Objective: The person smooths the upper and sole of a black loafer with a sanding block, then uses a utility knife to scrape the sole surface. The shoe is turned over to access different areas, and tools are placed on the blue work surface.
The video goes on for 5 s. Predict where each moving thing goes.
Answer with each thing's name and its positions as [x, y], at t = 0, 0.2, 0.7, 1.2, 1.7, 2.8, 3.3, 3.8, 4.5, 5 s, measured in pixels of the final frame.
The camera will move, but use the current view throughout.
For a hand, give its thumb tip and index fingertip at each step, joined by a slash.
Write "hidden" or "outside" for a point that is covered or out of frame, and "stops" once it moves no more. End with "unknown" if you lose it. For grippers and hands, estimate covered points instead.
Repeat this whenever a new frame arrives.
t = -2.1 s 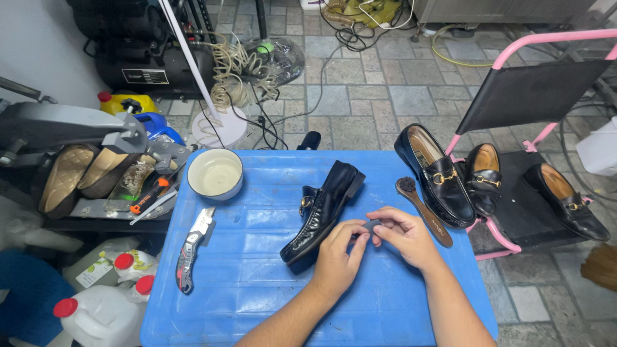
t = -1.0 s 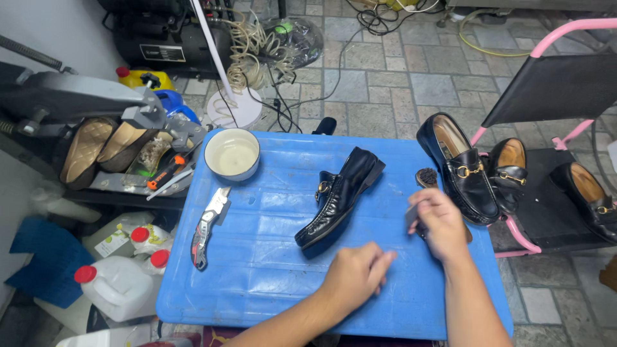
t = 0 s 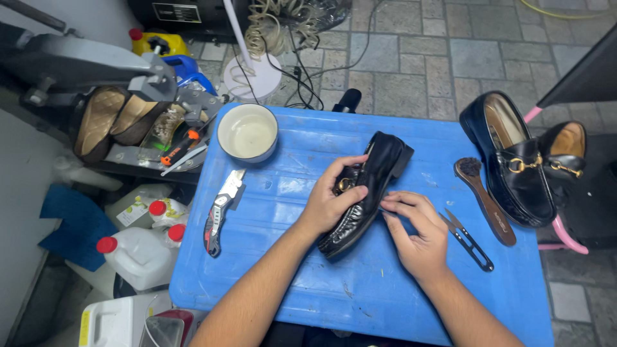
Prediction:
small gray sanding block: [400, 218] [395, 224] [390, 212] [386, 205] [382, 212] [372, 228] hidden hidden hidden [394, 218]
right hand: [385, 214]/[386, 204] [379, 220]/[378, 208] [380, 220]/[380, 209] [377, 227]/[374, 214] [374, 238]/[368, 223] [370, 251]/[362, 236] [371, 251]/[361, 235] [372, 259]/[357, 241] [364, 260]/[353, 243] [390, 235]/[385, 226]

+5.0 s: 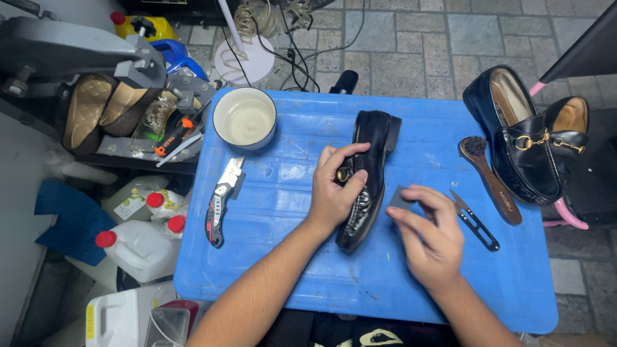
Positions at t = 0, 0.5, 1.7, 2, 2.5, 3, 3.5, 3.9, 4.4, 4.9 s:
black leather loafer with gold buckle: [369, 179] [377, 182] stops
small gray sanding block: [401, 201] [436, 207] [440, 240] [434, 230] [441, 242] [436, 223] [435, 224] [434, 218] [431, 206] [435, 226]
left hand: [365, 173]/[366, 148] [378, 172]/[357, 157] [421, 253]/[418, 184] [419, 255]/[420, 187] [421, 252]/[424, 185] [424, 250]/[425, 186] [418, 255]/[428, 180] [424, 254]/[430, 178] [422, 253]/[428, 175] [422, 254]/[425, 177]
right hand: [397, 218]/[393, 209] [439, 226]/[441, 213] [439, 247]/[432, 253] [434, 237]/[424, 241] [434, 237]/[428, 240] [432, 228]/[427, 232] [434, 230]/[425, 217] [434, 226]/[426, 210] [431, 213]/[422, 201] [434, 233]/[422, 222]

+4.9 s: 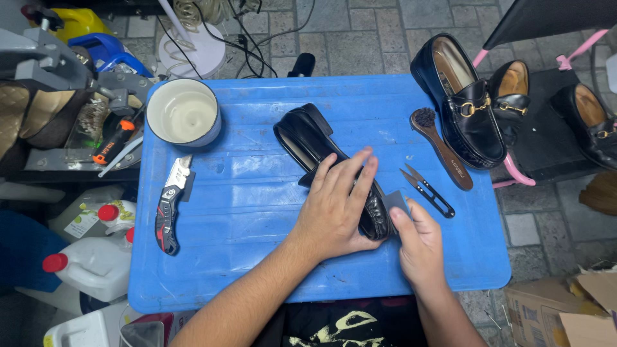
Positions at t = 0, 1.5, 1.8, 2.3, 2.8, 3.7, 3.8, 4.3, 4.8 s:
black leather loafer with gold buckle: [335, 170] [314, 189] stops
small gray sanding block: [396, 205] [347, 202] [350, 181] [353, 166] [350, 163] [345, 174] [346, 172] [348, 167] [350, 167]
left hand: [385, 235]/[376, 159] [326, 176]/[314, 166] [322, 180]/[319, 150] [320, 180]/[316, 152] stops
right hand: [396, 213]/[384, 203] [352, 207]/[346, 198] [353, 189]/[351, 177] [347, 182]/[345, 169] [356, 175]/[351, 161] [346, 197]/[335, 180] [351, 193]/[340, 174] stops

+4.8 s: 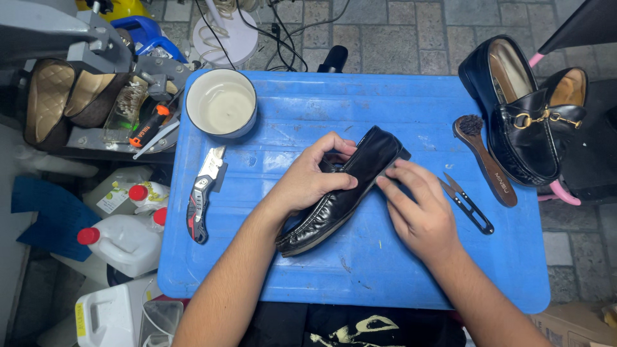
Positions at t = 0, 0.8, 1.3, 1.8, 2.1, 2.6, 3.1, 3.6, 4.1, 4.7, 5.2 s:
small gray sanding block: [389, 173] [392, 174] [385, 175] [394, 171] [383, 179] [380, 183] [392, 174] [381, 178] [376, 183] [383, 177] [375, 185]
left hand: [356, 183]/[353, 158] [354, 183]/[362, 143] stops
right hand: [385, 199]/[377, 181] [389, 192]/[387, 178] [381, 202]/[376, 185] [387, 197]/[380, 182] [377, 207]/[371, 193] [372, 212]/[367, 197] [389, 196]/[385, 182] [375, 206]/[369, 191] stops

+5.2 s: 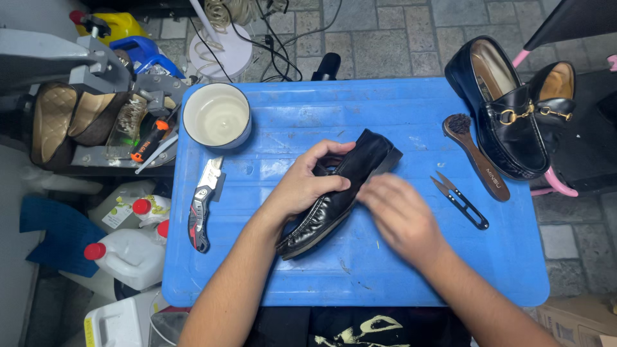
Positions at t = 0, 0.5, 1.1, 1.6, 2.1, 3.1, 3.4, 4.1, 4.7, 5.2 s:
small gray sanding block: [367, 187] [360, 196] [367, 191] [364, 196] [362, 198] hidden hidden [384, 167] [373, 164] [364, 162]
left hand: [346, 185]/[353, 151] [345, 185]/[353, 151] [348, 189]/[354, 150] [348, 188]/[354, 150] [349, 188]/[354, 150] [347, 187]/[353, 149] [348, 187]/[354, 150] [347, 183]/[350, 145] [360, 321]/[377, 278] outside
right hand: [369, 210]/[361, 194] [355, 221]/[352, 208] [358, 218]/[356, 207] [357, 223]/[353, 212] [358, 218]/[355, 208] [370, 208]/[357, 195] [378, 205]/[360, 194] [388, 185]/[376, 174] [368, 188]/[361, 169] [364, 180]/[358, 171]

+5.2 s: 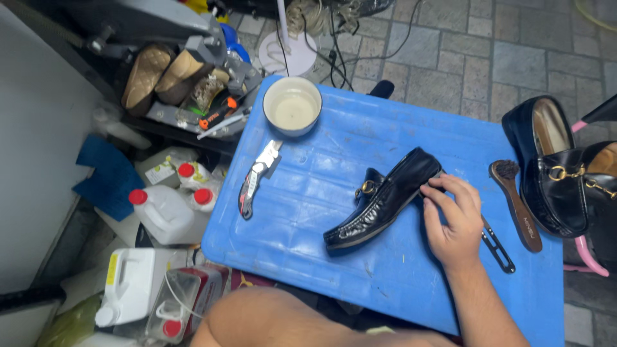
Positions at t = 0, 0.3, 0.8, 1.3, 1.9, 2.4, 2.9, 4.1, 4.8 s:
black leather loafer with gold buckle: [386, 202] [386, 202] [386, 209] [379, 200] [391, 193] stops
small gray sanding block: [433, 183] [437, 186] [429, 191] [437, 183] [447, 172] [441, 172] hidden [434, 177] [431, 199]
left hand: outside/[481, 329] [431, 322]/[450, 307] [398, 181]/[396, 159] [398, 185]/[409, 158] [401, 187]/[425, 163] [398, 184]/[423, 162] stops
right hand: [428, 199]/[426, 189] [433, 201]/[433, 190] [430, 202]/[430, 192] [428, 198]/[428, 186] [433, 194]/[433, 181] [425, 197]/[426, 183] [425, 197]/[424, 183] [422, 201]/[420, 186] [436, 196]/[444, 185]

